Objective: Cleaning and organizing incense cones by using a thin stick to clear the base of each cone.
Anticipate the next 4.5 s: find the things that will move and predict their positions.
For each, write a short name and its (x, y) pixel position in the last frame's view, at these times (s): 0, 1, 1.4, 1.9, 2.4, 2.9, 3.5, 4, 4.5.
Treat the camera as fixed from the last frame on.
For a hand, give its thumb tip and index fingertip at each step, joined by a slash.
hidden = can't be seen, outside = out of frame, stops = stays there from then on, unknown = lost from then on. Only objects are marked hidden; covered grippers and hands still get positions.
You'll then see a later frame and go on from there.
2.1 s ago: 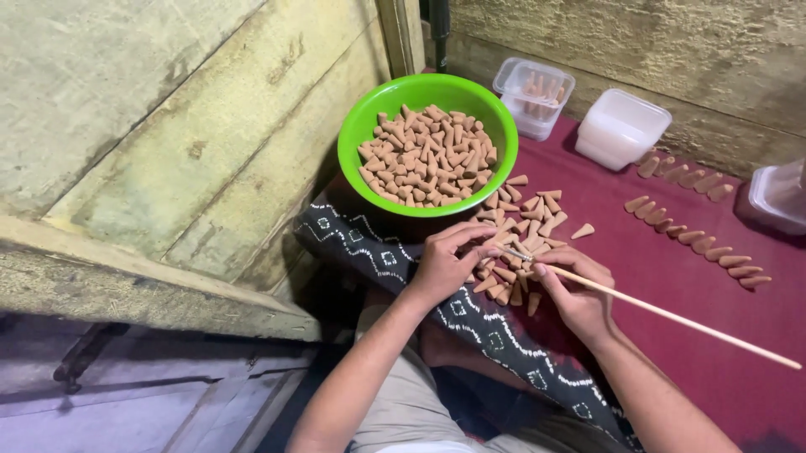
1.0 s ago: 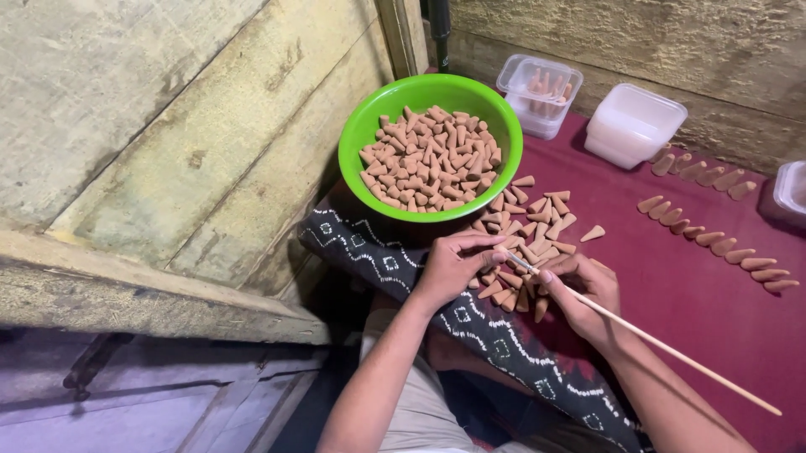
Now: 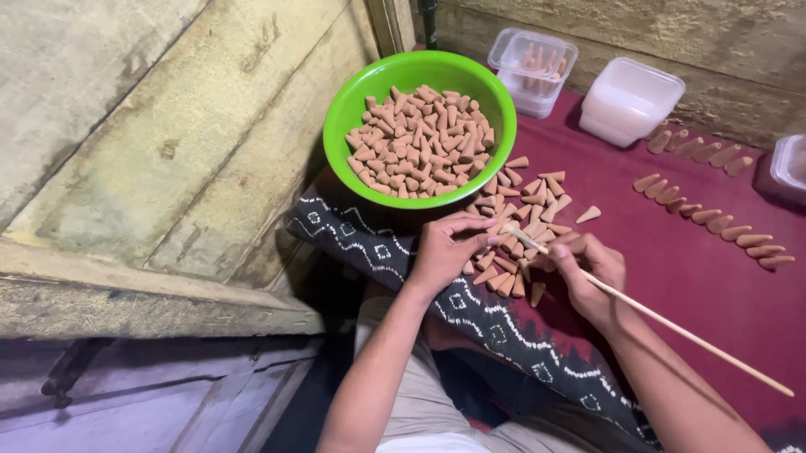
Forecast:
thin long-handled wooden paintbrush: (649, 311) (646, 315) (638, 315) (624, 313) (611, 317) (628, 318) (629, 315) (638, 313) (629, 312)
right hand: (548, 242)/(548, 262) (544, 245)/(544, 260) (537, 247)/(536, 261) (538, 245)/(537, 247) (530, 253)/(524, 251) (530, 256)/(530, 268) (531, 255)/(530, 268) (538, 251)/(535, 269) (533, 257)/(527, 265)

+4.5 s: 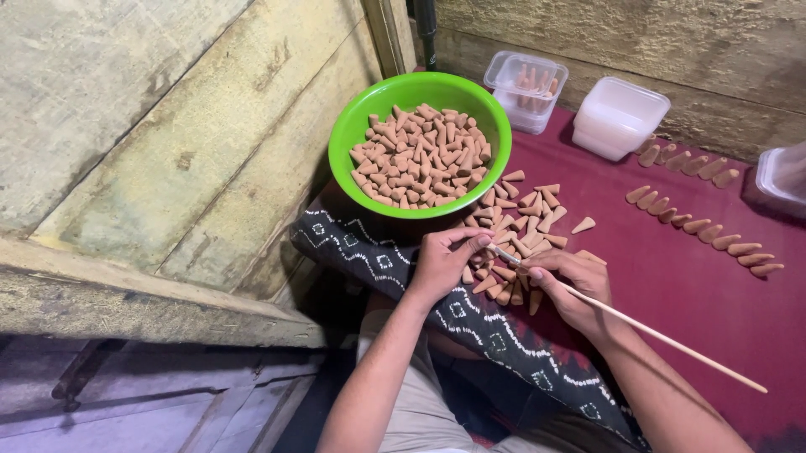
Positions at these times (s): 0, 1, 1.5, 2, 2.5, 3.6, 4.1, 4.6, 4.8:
thin long-handled wooden paintbrush: (626, 318) (656, 322) (658, 318) (642, 318) (635, 319) (656, 313) (658, 318) (660, 323) (655, 309)
right hand: (531, 265)/(525, 273) (551, 255)/(537, 273) (547, 257)/(532, 277) (550, 261)/(530, 269) (548, 261)/(534, 262) (539, 265)/(525, 279) (550, 260)/(532, 269) stops

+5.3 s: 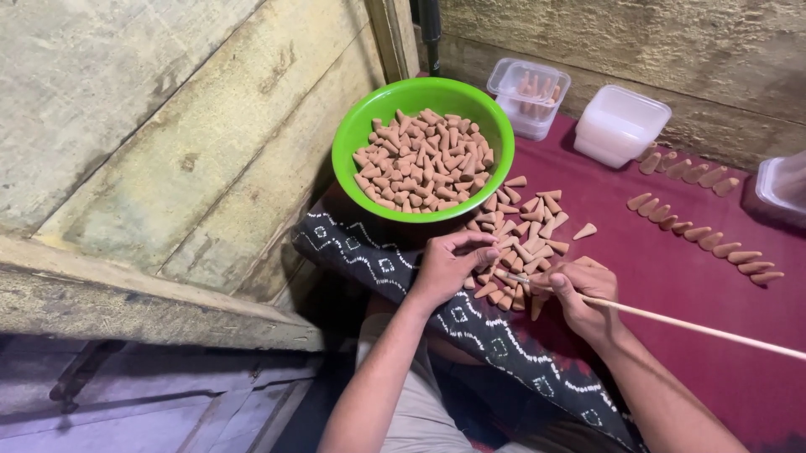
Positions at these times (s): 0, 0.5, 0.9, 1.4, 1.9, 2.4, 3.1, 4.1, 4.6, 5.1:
thin long-handled wooden paintbrush: (659, 317) (663, 320) (637, 330) (632, 330) (655, 347) (652, 318) (624, 309) (655, 314) (648, 308) outside
tan incense cone: (497, 249) (496, 249) (499, 250) (498, 248) (500, 252) (500, 248) (497, 243) (508, 237) (533, 235) (649, 209)
left hand: (498, 249)/(495, 236) (495, 246)/(499, 233) (506, 259)/(499, 241) (505, 257)/(496, 248) (501, 253)/(498, 241) (494, 248)/(507, 226) (490, 241)/(502, 223) (501, 250)/(495, 242) (516, 241)/(520, 233) (620, 213)/(634, 205)
right hand: (547, 270)/(534, 290) (545, 270)/(527, 291) (549, 269)/(536, 267) (551, 271)/(536, 269) (561, 271)/(537, 281) (556, 261)/(535, 283) (545, 252)/(527, 262) (582, 244)/(560, 256) (589, 246)/(585, 238) outside

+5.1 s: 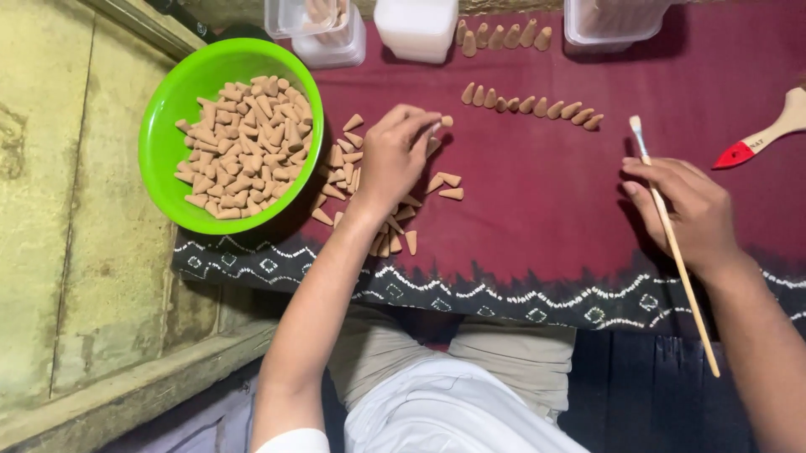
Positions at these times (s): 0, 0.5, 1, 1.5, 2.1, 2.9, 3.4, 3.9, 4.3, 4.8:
thin long-handled wooden paintbrush: (674, 245) (692, 254) (679, 244) (667, 240) (661, 244) (539, 261) (466, 214) (444, 219) (453, 217) (465, 220)
tan incense cone: (443, 122) (449, 97) (468, 104) (452, 100) (458, 91) (447, 93) stops
left hand: (432, 129)/(440, 116) (447, 103)/(452, 92) (474, 112)/(464, 106) (467, 113)/(452, 110) (456, 98)/(461, 96) (322, 219)/(318, 200) (333, 215)/(326, 200) (330, 212)/(325, 200) (320, 208)/(317, 197) (358, 204)/(357, 198)
right hand: (628, 182)/(628, 172) (657, 188)/(652, 186) (661, 184)/(656, 183) (650, 185)/(642, 183) (642, 188)/(633, 185) (511, 210)/(495, 206) (441, 177)/(433, 167) (410, 181)/(407, 174) (409, 179)/(418, 172) (420, 176)/(430, 173)

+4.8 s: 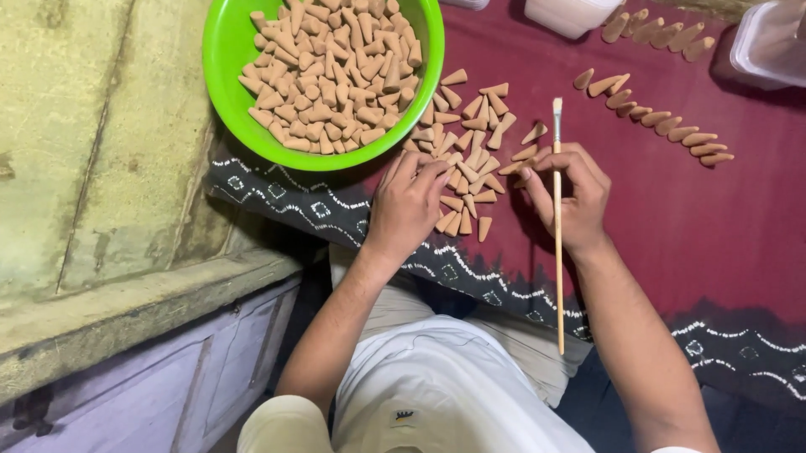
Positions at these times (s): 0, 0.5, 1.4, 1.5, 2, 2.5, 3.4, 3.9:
thin long-handled wooden paintbrush: (559, 226) (600, 249) (595, 240) (619, 243) (616, 241) (597, 240) (616, 233) (619, 233)
tan incense cone: (446, 169) (452, 173) (466, 180) (465, 182) (468, 186) (467, 183) (467, 194) (470, 204)
left hand: (445, 175)/(445, 169) (456, 179)/(454, 173) (460, 185)/(462, 169) (459, 185)/(462, 167) (474, 205)/(467, 174) (466, 195)/(461, 170) (469, 197)/(467, 169) (471, 205)/(469, 190)
right hand: (523, 165)/(536, 165) (533, 184)/(514, 164) (510, 202)/(506, 198) (511, 197)/(502, 205) (532, 207)/(509, 200) (530, 209)/(511, 193) (536, 209)/(520, 226) (539, 211)/(516, 225)

